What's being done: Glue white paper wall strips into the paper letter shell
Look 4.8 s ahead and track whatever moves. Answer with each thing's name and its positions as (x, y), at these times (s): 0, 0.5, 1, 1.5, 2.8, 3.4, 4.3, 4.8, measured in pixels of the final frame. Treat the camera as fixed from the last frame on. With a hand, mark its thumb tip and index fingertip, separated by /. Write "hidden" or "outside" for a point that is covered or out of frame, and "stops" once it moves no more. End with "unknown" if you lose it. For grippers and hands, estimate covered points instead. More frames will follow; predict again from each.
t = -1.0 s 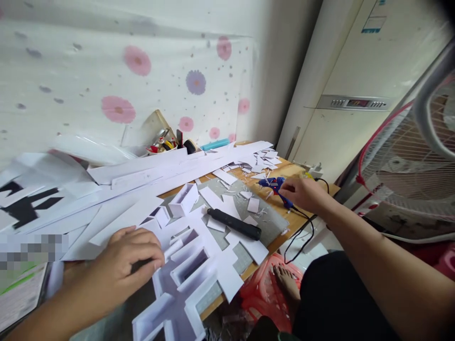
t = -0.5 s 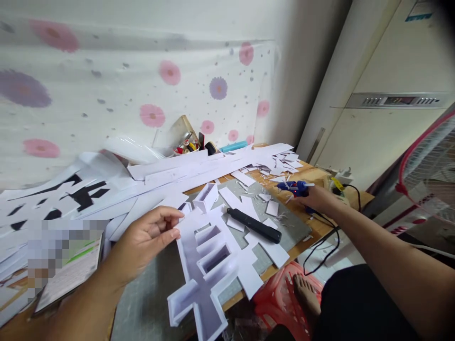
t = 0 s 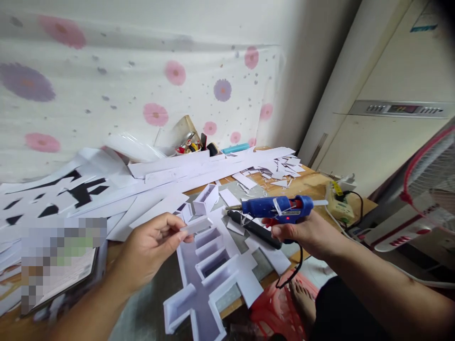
blue hot glue gun: (276, 208) (254, 229) (248, 232) (256, 229) (267, 222) (273, 230) (266, 232) (258, 231)
small white paper wall strip: (197, 225) (201, 234) (201, 237) (196, 234) (195, 229) (194, 227) (192, 223) (193, 217)
left hand: (187, 232)/(185, 235) (188, 236)/(190, 238) (188, 239)/(190, 241) (184, 234)/(185, 238) (186, 239)/(180, 237) (186, 237)/(178, 240) (183, 239)/(176, 246) (184, 231)/(176, 244)
right hand: (272, 234)/(267, 225) (245, 251)/(256, 244) (241, 252)/(254, 243) (250, 247)/(260, 242) (254, 242)/(261, 240) (252, 245)/(266, 246) (247, 243)/(255, 251) (241, 242)/(256, 246)

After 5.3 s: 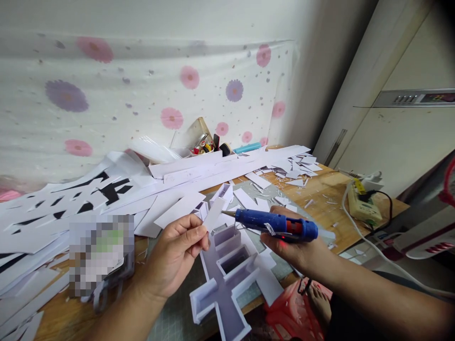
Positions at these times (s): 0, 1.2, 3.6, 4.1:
blue hot glue gun: (277, 224) (285, 219) (318, 195) (318, 195)
small white paper wall strip: (214, 214) (214, 217) (224, 233) (224, 235)
left hand: (209, 227)/(200, 238) (207, 228)/(197, 240) (209, 233)/(213, 241) (210, 235)/(214, 249)

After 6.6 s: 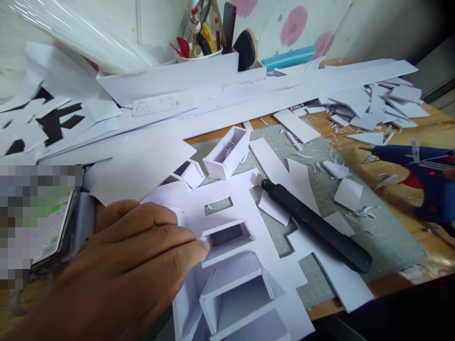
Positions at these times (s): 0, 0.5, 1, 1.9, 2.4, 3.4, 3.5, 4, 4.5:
left hand: (184, 265)/(206, 256) (174, 247)/(188, 235) (194, 258)/(185, 260) (197, 253)/(195, 255) (181, 247)/(194, 247) (180, 238)/(201, 238) (183, 240)/(198, 238) (204, 252)/(203, 229) (202, 248)/(199, 234)

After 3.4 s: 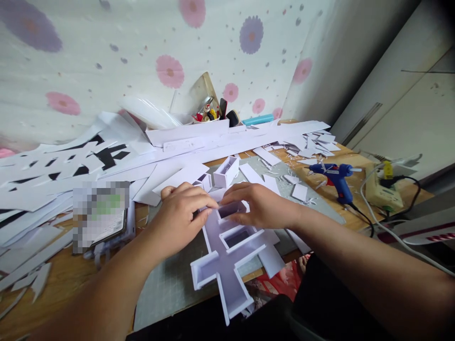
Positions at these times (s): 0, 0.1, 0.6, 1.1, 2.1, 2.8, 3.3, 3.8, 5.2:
left hand: (207, 208)/(216, 211) (208, 207)/(215, 211) (219, 219)/(217, 208) (217, 217)/(215, 211) (216, 217)/(211, 212) (217, 217)/(209, 211) (215, 216)/(209, 213) (217, 218)/(213, 219) (219, 217)/(216, 218)
right hand: (230, 218)/(219, 206) (237, 204)/(229, 194) (250, 211)/(240, 200) (258, 210)/(248, 198) unknown

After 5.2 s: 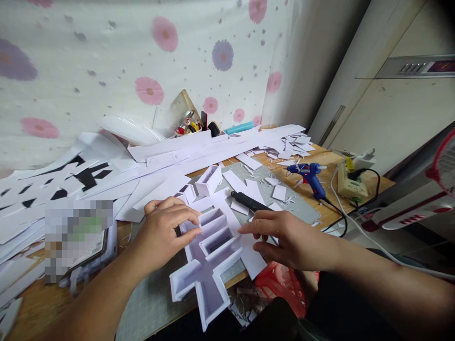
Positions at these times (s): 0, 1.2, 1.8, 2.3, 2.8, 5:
left hand: (200, 227)/(197, 228) (199, 227)/(196, 228) (199, 227)/(197, 226) (200, 227)/(198, 226) (198, 229)/(199, 218) (198, 229)/(198, 225)
right hand: (257, 246)/(238, 237) (257, 249)/(236, 238) (260, 249)/(238, 239) (258, 251)/(237, 241) (255, 247)/(235, 238) (275, 248)/(254, 233)

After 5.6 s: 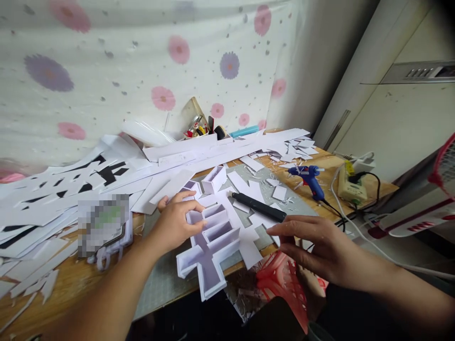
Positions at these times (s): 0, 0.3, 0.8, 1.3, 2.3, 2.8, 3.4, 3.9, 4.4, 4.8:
right hand: (284, 245)/(267, 239) (286, 240)/(271, 234) (266, 238)/(251, 232) (258, 238)/(245, 234) (261, 233)/(249, 229) (244, 228)/(239, 228) (243, 192)/(232, 187) (253, 187)/(253, 185) (263, 190)/(267, 182) (250, 197)/(253, 192)

